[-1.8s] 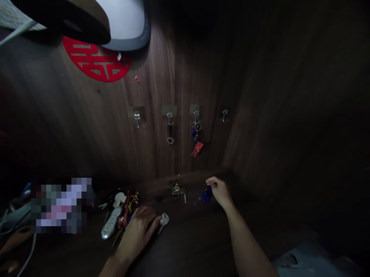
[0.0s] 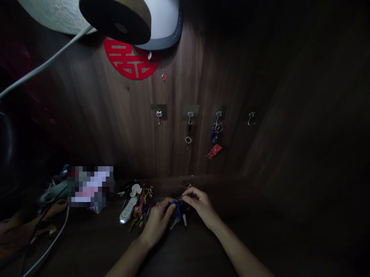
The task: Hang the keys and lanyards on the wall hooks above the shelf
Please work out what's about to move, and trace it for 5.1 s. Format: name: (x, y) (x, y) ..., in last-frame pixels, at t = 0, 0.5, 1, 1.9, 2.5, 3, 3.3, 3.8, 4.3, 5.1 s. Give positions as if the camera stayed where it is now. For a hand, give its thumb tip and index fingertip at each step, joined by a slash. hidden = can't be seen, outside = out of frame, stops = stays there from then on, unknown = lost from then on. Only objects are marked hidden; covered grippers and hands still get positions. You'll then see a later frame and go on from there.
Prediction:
keys with blue fob: (179, 209) (174, 209) (173, 209) (220, 153) (218, 136) stops
small dark keys on ring: (174, 195) (174, 195) (174, 195) (174, 195) (174, 195) (174, 195) (174, 195) hidden hidden (176, 205)
left hand: (176, 206)/(180, 206) (174, 199)/(179, 204) (174, 199)/(176, 207) (179, 204)/(180, 205) (179, 204)/(180, 207) (179, 207)/(181, 210) (181, 213)/(185, 218) (175, 210)/(180, 199) (173, 212)/(178, 206) (174, 200)/(173, 203)
right hand: (183, 198)/(184, 198) (184, 199)/(183, 199) (181, 204)/(178, 203) (225, 142)/(223, 145) (223, 124)/(221, 124) (215, 159)/(213, 154) (204, 182)/(201, 181) (197, 195)/(190, 195) (194, 198)/(186, 200) (184, 207)/(178, 203)

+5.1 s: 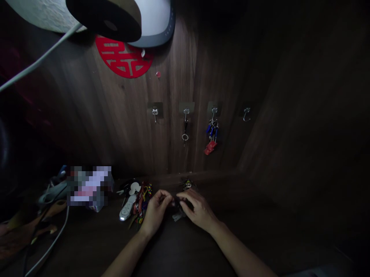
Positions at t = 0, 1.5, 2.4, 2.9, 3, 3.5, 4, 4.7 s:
small dark keys on ring: (175, 201) (172, 202) (175, 202) (178, 200) (180, 200) (197, 186) (239, 149) (246, 126)
left hand: (172, 196)/(171, 199) (169, 196)/(173, 197) (175, 205)/(176, 196) (178, 208)/(178, 200) (178, 208)/(179, 202) (174, 203)/(176, 202) (177, 203)/(178, 205) (176, 203)/(178, 206)
right hand: (182, 203)/(176, 198) (182, 199)/(176, 194) (180, 199)/(177, 201) (182, 194)/(183, 201) (183, 191)/(185, 198) (201, 179)/(199, 182) (239, 141)/(239, 145) (248, 120)/(249, 120)

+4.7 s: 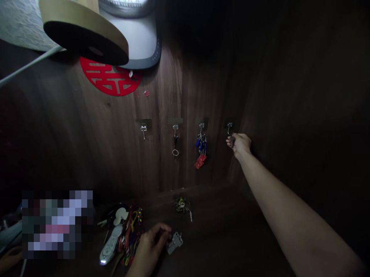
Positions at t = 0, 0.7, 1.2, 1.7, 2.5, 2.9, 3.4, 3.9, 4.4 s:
keys with yellow covers: (181, 204) (181, 204) (181, 204) (180, 204) (181, 203) (180, 213) (180, 216) (178, 208) (171, 217)
mixed metal key bunch: (188, 209) (188, 209) (188, 209) (187, 221) (197, 238) stops
left hand: (169, 231)/(171, 234) (169, 232)/(172, 237) (171, 241)/(178, 246) (169, 242)/(177, 242) (167, 239)/(174, 228) (169, 241)/(178, 230) (166, 237)/(174, 227) (166, 229)/(170, 221) (171, 230)/(173, 222)
right hand: (232, 135)/(233, 135) (222, 166)/(222, 165) (194, 197)/(192, 196) (190, 207)/(182, 201) (190, 205)/(183, 198) (185, 213)/(176, 208) (184, 217)/(181, 214) (178, 212)/(178, 210) (171, 224)/(169, 214)

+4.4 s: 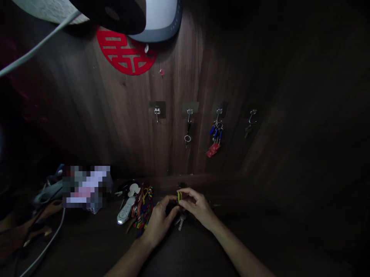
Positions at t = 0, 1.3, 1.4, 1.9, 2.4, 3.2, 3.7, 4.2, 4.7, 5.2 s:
keys with yellow covers: (180, 197) (181, 206) (182, 205) (183, 207) (186, 205) (244, 164) (259, 131) (251, 130) stops
left hand: (178, 207)/(181, 201) (177, 207)/(178, 198) (176, 207)/(178, 198) (174, 202)/(176, 200) (174, 201)/(176, 197) (176, 202)/(178, 202) (178, 204)/(180, 205) (177, 204)/(180, 206) (178, 204)/(180, 206) (174, 202)/(178, 203)
right hand: (179, 202)/(177, 194) (183, 197)/(182, 200) (184, 196)/(184, 199) (183, 195)/(185, 200) (187, 193)/(189, 198) (247, 156)/(247, 158) (260, 123)/(261, 123) (253, 129)/(253, 130) (230, 161)/(231, 161) (206, 186)/(205, 185)

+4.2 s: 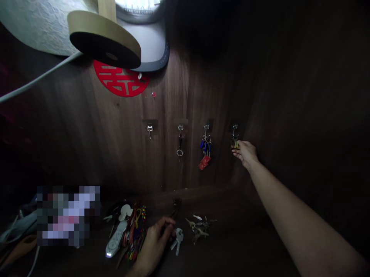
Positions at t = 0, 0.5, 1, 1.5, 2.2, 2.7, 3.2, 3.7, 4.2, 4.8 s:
small brass key bunch: (176, 205) (176, 205) (176, 205) (176, 205) (176, 205) (176, 205) (177, 210) (178, 217) (179, 224) (175, 225)
mixed metal key bunch: (199, 228) (199, 228) (199, 228) (199, 228) (199, 228) (194, 233) (183, 227) hidden hidden hidden
left hand: (173, 224)/(176, 226) (173, 225)/(176, 226) (169, 223)/(173, 223) (172, 228)/(176, 223) (177, 234)/(177, 220) (182, 240)/(180, 222) (180, 239)/(183, 230) (176, 237)/(179, 223) (175, 226)/(179, 229) (173, 221)/(177, 228)
right hand: (236, 142)/(237, 143) (220, 173)/(222, 173) (201, 200)/(200, 200) (195, 210)/(192, 212) (196, 212)/(191, 214) (190, 216)/(184, 216) (189, 223)/(183, 222) (184, 223)/(181, 228) (179, 231)/(176, 221) (185, 221)/(179, 217)

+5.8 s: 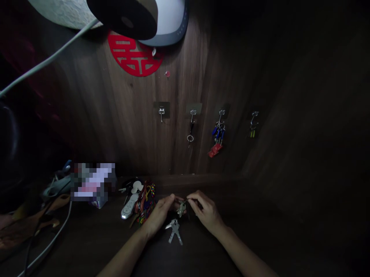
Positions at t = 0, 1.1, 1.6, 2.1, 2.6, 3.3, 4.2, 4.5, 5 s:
small brass key bunch: (182, 209) (225, 178) (258, 136) (254, 129) (251, 133) stops
mixed metal key bunch: hidden (202, 207) (202, 207) (202, 207) (202, 207) (202, 207) (194, 203) (185, 203) (177, 199)
left hand: (177, 195)/(185, 202) (185, 209)/(187, 208) (186, 208)/(187, 210) (186, 206)/(186, 210) (186, 207)/(186, 210) (185, 211)/(188, 214) (191, 227)/(195, 207) (183, 210)/(187, 197) (175, 204)/(178, 192)
right hand: (191, 200)/(187, 201) (224, 171)/(222, 173) (259, 130)/(260, 132) (258, 124)/(257, 124) (251, 139)/(252, 132) (213, 183)/(209, 181) (197, 202)/(194, 205) (189, 207)/(187, 205) (176, 204)/(178, 205)

